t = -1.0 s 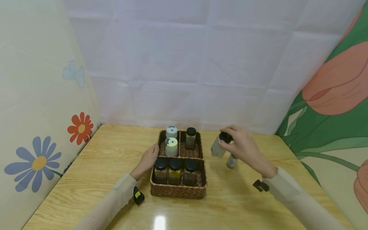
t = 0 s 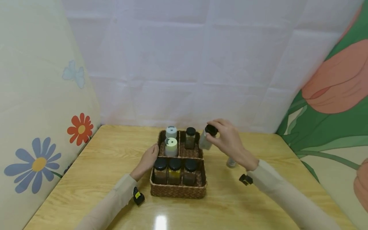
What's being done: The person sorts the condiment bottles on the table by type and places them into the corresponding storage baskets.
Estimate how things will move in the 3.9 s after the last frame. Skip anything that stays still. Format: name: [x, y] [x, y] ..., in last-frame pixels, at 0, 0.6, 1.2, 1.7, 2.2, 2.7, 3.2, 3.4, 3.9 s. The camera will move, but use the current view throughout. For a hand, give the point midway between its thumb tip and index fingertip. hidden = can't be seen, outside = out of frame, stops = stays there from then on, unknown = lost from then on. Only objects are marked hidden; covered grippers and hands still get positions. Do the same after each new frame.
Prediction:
black-lidded jar of white seasoning: [207, 137] [200, 136] [195, 138] [193, 143] [191, 145] stops
right hand: [214, 128] [206, 126] [201, 131] [198, 136] [196, 139] stops

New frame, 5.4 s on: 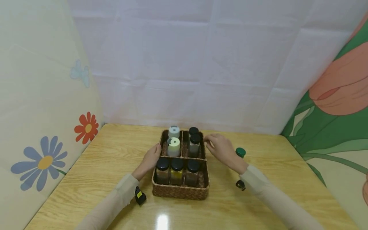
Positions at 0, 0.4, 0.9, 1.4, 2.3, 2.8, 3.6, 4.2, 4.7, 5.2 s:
small green-capped spice bottle: [239, 156] [239, 156] [239, 156] [239, 156] [236, 158] [236, 158] [234, 158] [231, 148] [225, 146] [215, 144]

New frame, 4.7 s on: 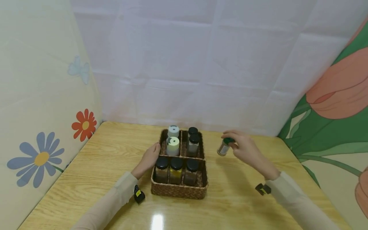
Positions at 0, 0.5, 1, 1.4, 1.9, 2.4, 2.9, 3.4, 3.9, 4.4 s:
small green-capped spice bottle: [225, 146] [216, 144] [206, 143] [200, 145] [196, 148] [196, 150] stops
right hand: [234, 140] [227, 138] [216, 137] [210, 140] [206, 143] [203, 147] [200, 151] stops

